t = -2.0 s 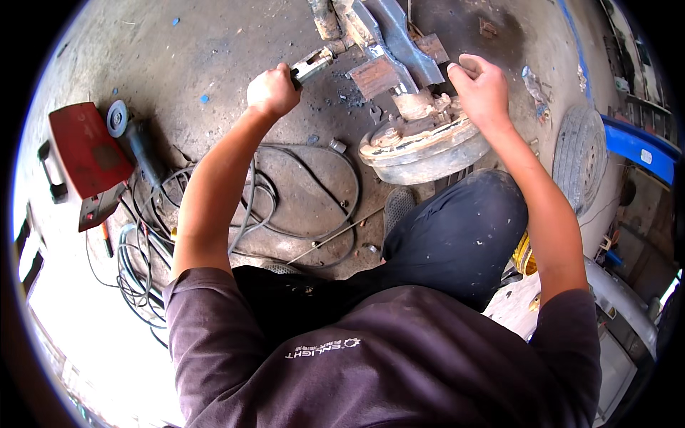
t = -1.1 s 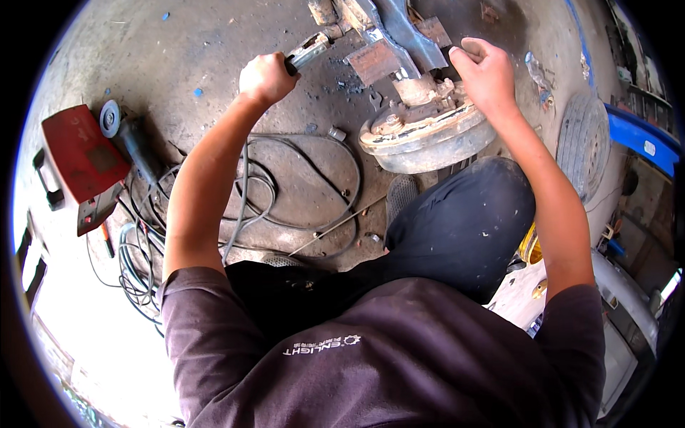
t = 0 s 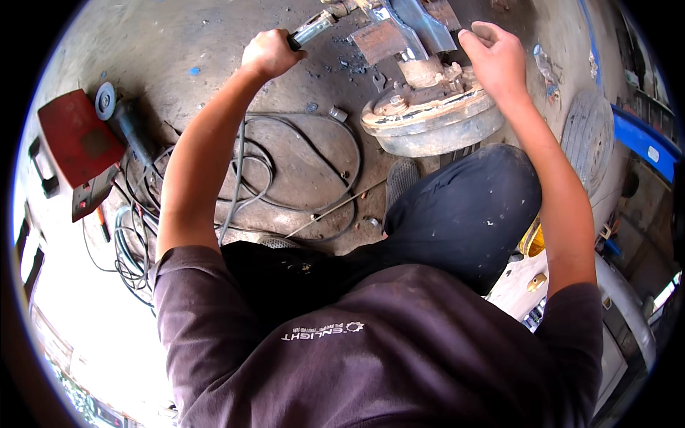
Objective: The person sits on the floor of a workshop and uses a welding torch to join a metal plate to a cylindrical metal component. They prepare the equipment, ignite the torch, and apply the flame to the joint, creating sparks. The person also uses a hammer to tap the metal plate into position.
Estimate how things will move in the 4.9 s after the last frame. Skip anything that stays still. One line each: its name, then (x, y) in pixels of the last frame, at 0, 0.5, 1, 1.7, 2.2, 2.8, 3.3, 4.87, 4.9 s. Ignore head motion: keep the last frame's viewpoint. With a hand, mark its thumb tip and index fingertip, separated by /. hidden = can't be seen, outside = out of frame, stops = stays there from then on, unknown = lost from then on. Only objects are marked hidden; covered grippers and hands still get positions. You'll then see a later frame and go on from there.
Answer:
welding ground clamp: (311, 29) (298, 38) stops
blue-grey steel bracket: (418, 25) (418, 25) (418, 25) (418, 25) (418, 25) (418, 25) (418, 25) (411, 6) (414, 7)
yellow electrode holder: hidden (225, 319) (225, 319) (225, 319) (225, 319) (228, 317) (235, 319) (170, 222) (170, 214)
black welding cable: hidden (214, 307) (214, 307) (233, 281) (242, 286) (242, 286) (242, 286) hidden hidden
left hand: (304, 54)/(287, 48) (276, 61)/(254, 49) (190, 265)/(191, 267) (197, 278)/(195, 284) (236, 324)/(234, 329) (247, 313)/(247, 311) (313, 333)/(314, 330) (162, 243)/(169, 237) (164, 228)/(171, 224)
right hand: (463, 32)/(472, 24) (476, 23)/(485, 16) (481, 14)/(486, 13) (489, 15)/(495, 13) (485, 10)/(492, 8) (479, 13)/(486, 10) (478, 19)/(485, 12) (458, 34)/(467, 30) (457, 34)/(466, 32)

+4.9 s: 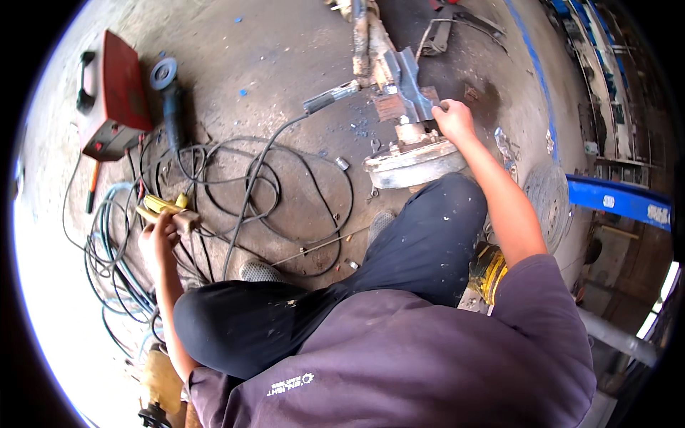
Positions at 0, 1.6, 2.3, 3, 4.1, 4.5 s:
blue-grey steel bracket: (412, 86) (405, 80) (412, 70) (416, 64) (442, 128) (443, 128)
yellow electrode holder: (166, 211) (193, 194) (193, 193) (195, 192) (193, 194) (180, 201)
left hand: (162, 215)/(168, 216) (304, 217)/(291, 203) (305, 220)/(294, 207) (282, 220)/(268, 206) (213, 216)/(198, 207) (286, 178)/(259, 137)
right hand: (435, 108)/(441, 108) (399, 119)/(427, 91) (417, 94)/(439, 80) (428, 64)/(439, 69) (434, 151)/(449, 140) (433, 150)/(441, 145)

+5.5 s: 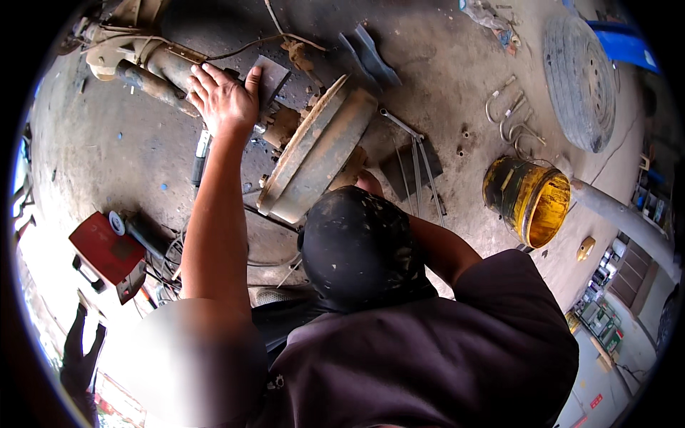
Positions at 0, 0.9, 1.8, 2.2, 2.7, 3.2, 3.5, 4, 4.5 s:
yellow electrode holder: (187, 288) (187, 288) (187, 288) (187, 288) (187, 288) (187, 288) (192, 275) (140, 323) (298, 384)
black welding cable: hidden (238, 353) (238, 353) (252, 329) (215, 345) (325, 274) stops
left hand: (256, 68)/(200, 64) (216, 360)/(200, 355) (265, 339)/(257, 348) (242, 336)/(247, 336) (211, 383)/(212, 384) (215, 301)/(202, 301) (194, 273)/(193, 272) (168, 335)/(169, 312) (264, 337)/(256, 301)
right hand: (344, 187)/(348, 181) (456, 160)/(456, 148) (443, 125)/(427, 107) (400, 151)/(396, 130) (379, 122)/(388, 108) (309, 171)/(318, 148) (289, 237)/(288, 221) (219, 343)/(210, 298) (282, 374)/(285, 339)

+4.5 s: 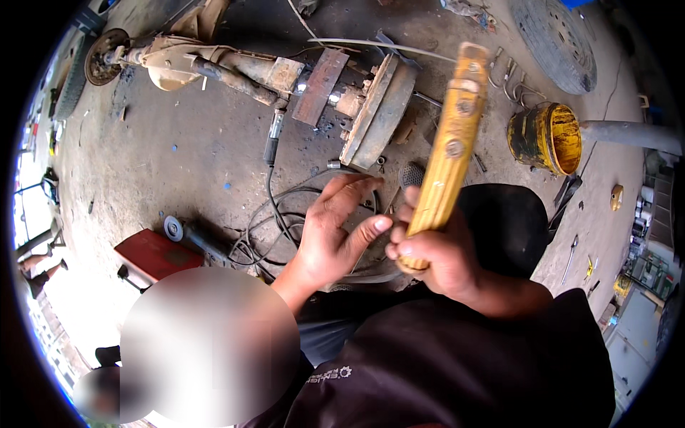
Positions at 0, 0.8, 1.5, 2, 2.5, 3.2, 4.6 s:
yellow electrode holder: (449, 155) (541, 171) (450, 87) (384, 79) (383, 80) (381, 84) (381, 87)
left hand: (383, 218)/(372, 183) (313, 146)/(292, 127) (313, 162)/(296, 144) (326, 164)/(306, 134) (328, 168)/(308, 134) unknown
right hand: (408, 251)/(405, 210) (522, 174)/(532, 162) (449, 151)/(453, 108) (399, 128)/(399, 92) (396, 126)/(396, 95) (396, 133)/(396, 100) (394, 137)/(394, 105)

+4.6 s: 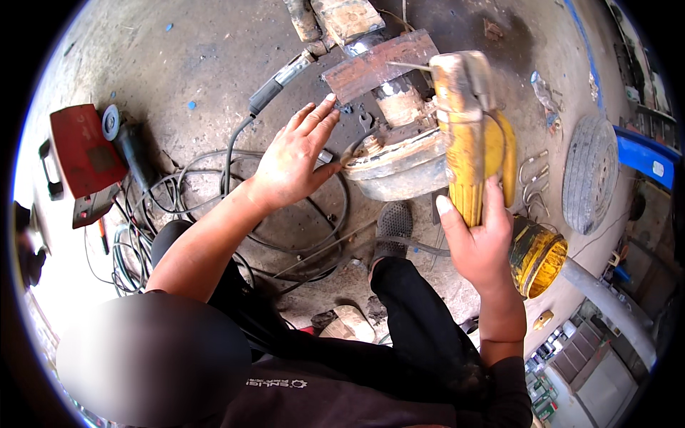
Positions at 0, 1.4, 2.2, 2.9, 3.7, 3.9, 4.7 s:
rusty flat metal plate: (380, 66) (380, 66) (380, 66) (382, 60) (387, 57) (399, 64) (248, 96)
yellow electrode holder: (471, 134) (472, 133) (535, 198) (489, 202) (486, 183) stops
right hand: (444, 204)/(471, 167) (444, 204)/(468, 173) (512, 213)/(519, 195) (492, 195)/(485, 196) (490, 174)/(482, 174) (489, 172)/(481, 173) (497, 174)/(487, 177)

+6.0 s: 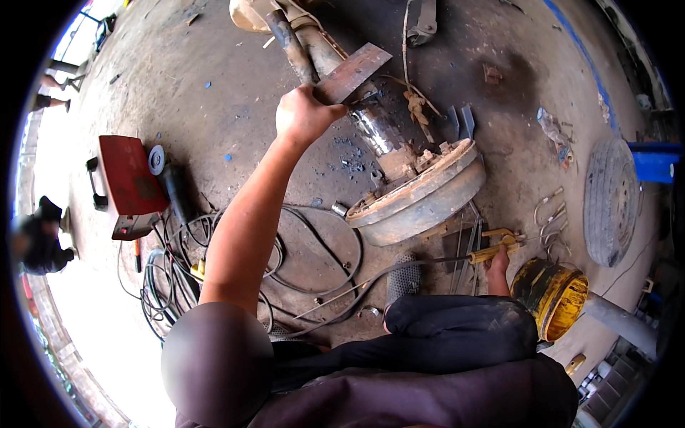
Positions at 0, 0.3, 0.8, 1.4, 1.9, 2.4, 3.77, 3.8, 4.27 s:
rusty flat metal plate: (351, 75) (350, 76) (353, 84) (358, 94) (352, 85) (355, 88) (336, 104) stops
left hand: (343, 110)/(319, 105) (344, 115)/(318, 111) (349, 103)/(328, 117) (335, 109)/(342, 113) (352, 112)/(360, 126) (366, 114)/(359, 145) (218, 379)/(180, 362) (217, 379)/(180, 362) (201, 380)/(192, 364)
right hand: (504, 242)/(494, 247) (504, 242)/(492, 247) (504, 241)/(493, 247) (503, 240)/(492, 247) (502, 241)/(492, 247) (505, 241)/(494, 246) (436, 168)/(442, 140) (433, 169)/(439, 139) (403, 182)/(412, 146)

